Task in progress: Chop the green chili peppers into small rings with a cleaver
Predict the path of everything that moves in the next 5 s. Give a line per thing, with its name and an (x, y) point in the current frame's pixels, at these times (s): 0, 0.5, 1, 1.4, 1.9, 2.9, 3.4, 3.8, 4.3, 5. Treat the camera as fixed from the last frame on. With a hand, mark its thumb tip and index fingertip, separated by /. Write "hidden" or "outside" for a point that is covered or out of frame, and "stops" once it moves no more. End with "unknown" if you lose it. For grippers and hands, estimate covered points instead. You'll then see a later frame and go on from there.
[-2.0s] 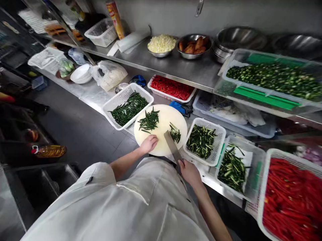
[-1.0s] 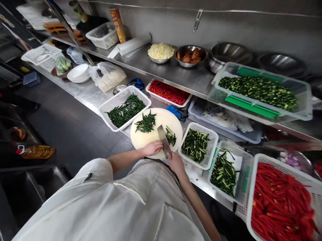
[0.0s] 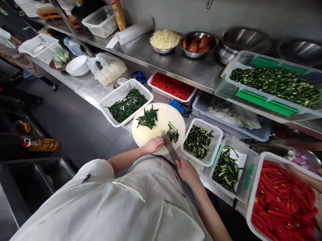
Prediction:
steel cleaver: (171, 148) (166, 148) (170, 147) (168, 138) (166, 132) (166, 149) (170, 145) (165, 133) (171, 145) (167, 132)
left hand: (163, 145)/(166, 144) (146, 130)/(148, 127) (163, 144)/(166, 144) (158, 139)/(159, 138) (162, 140)/(165, 140) (148, 132)/(149, 129) (163, 144)/(166, 144) (163, 144)/(165, 144) (158, 142)/(161, 140) (162, 145)/(165, 144)
right hand: (176, 160)/(176, 163) (174, 161)/(173, 166) (176, 161)/(176, 165) (172, 150)/(171, 154) (170, 143)/(170, 146) (174, 163)/(174, 167) (178, 160)/(178, 164) (169, 145)/(169, 148) (177, 159)/(177, 163) (171, 145)/(170, 148)

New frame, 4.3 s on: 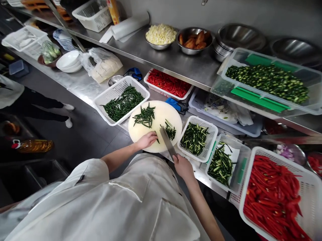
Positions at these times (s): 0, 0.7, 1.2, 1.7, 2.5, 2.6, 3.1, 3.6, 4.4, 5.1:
steel cleaver: (168, 143) (164, 131) (169, 145) (173, 144) (169, 146) (168, 147) (167, 141) (165, 132) (161, 144) (160, 146)
green chili pepper: hidden hidden (148, 135) (166, 141) hidden hidden hidden hidden hidden hidden
left hand: (155, 140)/(158, 139) (159, 143)/(162, 143) (147, 134)/(149, 133) (164, 141)/(166, 140) (152, 125)/(156, 122) (151, 127)/(155, 124) (161, 142)/(163, 141) (161, 141)/(163, 140) (154, 123)/(154, 124) (150, 121)/(155, 123)
right hand: (174, 157)/(174, 161) (168, 143)/(167, 146) (177, 156)/(177, 160) (181, 154)/(180, 158) unknown

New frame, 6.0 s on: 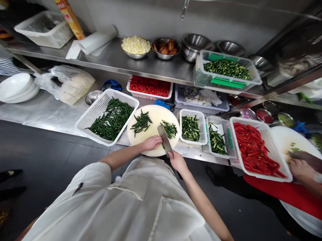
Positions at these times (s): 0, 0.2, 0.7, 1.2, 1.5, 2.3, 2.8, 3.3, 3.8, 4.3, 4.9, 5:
steel cleaver: (166, 141) (166, 137) (166, 148) (161, 136) (160, 150) (161, 138) (165, 147) (165, 147) (161, 140) (164, 150) (159, 137) (160, 136)
green chili pepper: hidden hidden hidden hidden hidden hidden (153, 137) (159, 149) hidden hidden hidden hidden
green chili pepper: hidden hidden hidden hidden hidden hidden hidden hidden hidden (148, 136) (156, 145) (157, 147)
left hand: (161, 145)/(163, 145) (157, 139)/(157, 139) (156, 144)/(158, 144) (158, 146)/(159, 147) (140, 133)/(141, 132) (156, 145)/(157, 145) (152, 142)/(154, 141) (157, 147)/(158, 147) (159, 149)/(160, 149) (147, 137)/(150, 136) (159, 150)/(160, 151) (156, 148)/(157, 148)
right hand: (170, 153)/(169, 156) (169, 150)/(168, 153) (172, 160)/(171, 164) (165, 149)/(164, 152) (168, 161)/(168, 167) (165, 150)/(163, 153) (171, 160)/(170, 165) (171, 160)/(170, 164) (167, 152)/(166, 154) (172, 162)/(172, 167) (166, 151)/(165, 154) (164, 148)/(163, 152)

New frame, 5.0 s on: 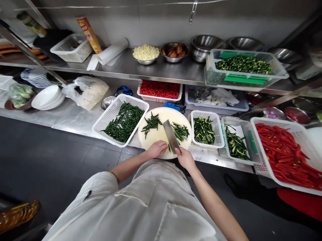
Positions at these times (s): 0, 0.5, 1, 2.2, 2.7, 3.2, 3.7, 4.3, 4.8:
steel cleaver: (172, 137) (172, 146) (169, 136) (169, 136) (176, 147) (172, 146) (170, 138) (173, 147) (170, 142)
left hand: (167, 149)/(169, 149) (161, 144)/(163, 143) (165, 147)/(167, 147) (162, 146)/(165, 145) (152, 137)/(154, 134) (167, 146)/(169, 146) (159, 139)/(161, 138) (169, 149)/(171, 150) (156, 135)/(158, 132)
right hand: (176, 148)/(175, 152) (182, 161)/(183, 165) (175, 150)/(175, 154) (174, 148)/(174, 152) (184, 160)/(184, 164) (182, 159)/(182, 161) (177, 151)/(176, 155) (183, 160)/(183, 163) (177, 155)/(176, 159)

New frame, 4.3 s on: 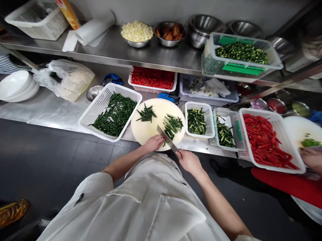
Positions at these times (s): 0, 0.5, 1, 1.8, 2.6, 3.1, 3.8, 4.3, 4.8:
left hand: (164, 142)/(165, 142) (150, 128)/(152, 125) (153, 132)/(155, 129) (163, 143)/(165, 143) (147, 122)/(148, 118) (160, 141)/(163, 140) (149, 127)/(152, 125) (164, 144)/(165, 144) (151, 124)/(154, 123)
right hand: (177, 153)/(178, 155) (171, 147)/(171, 151) (177, 152)/(176, 154) (173, 151)/(173, 153) (176, 153)/(175, 157) (174, 152)/(174, 155) (173, 150)/(172, 153) (176, 153)/(176, 156) (173, 150)/(172, 154)

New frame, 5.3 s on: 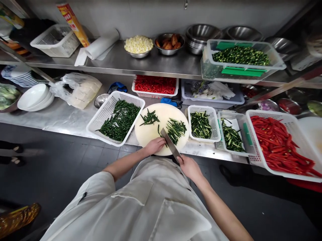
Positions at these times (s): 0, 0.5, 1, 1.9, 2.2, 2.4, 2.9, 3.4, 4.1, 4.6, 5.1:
steel cleaver: (171, 145) (167, 138) (168, 140) (171, 133) (171, 148) (172, 143) (170, 135) (173, 144) (173, 137) (170, 150) (170, 148)
green chili pepper: hidden hidden hidden hidden (154, 133) (166, 145) (168, 144) hidden hidden hidden hidden
left hand: (165, 145)/(168, 144) (164, 144)/(167, 144) (165, 146)/(168, 145) (160, 138)/(164, 138) (153, 131)/(156, 130) (162, 143)/(165, 142) (164, 141)/(166, 141) (158, 140)/(161, 139) (155, 129)/(157, 128) (155, 123)/(154, 124) (178, 100)/(183, 95)
right hand: (179, 157)/(179, 161) (173, 149)/(173, 151) (176, 153)/(176, 155) (175, 146)/(174, 150) (181, 159)/(182, 164) (182, 155)/(182, 159) (176, 147)/(175, 150) (182, 157)/(182, 161) (179, 150)/(177, 153) (181, 162)/(183, 167) (180, 157)/(182, 163)

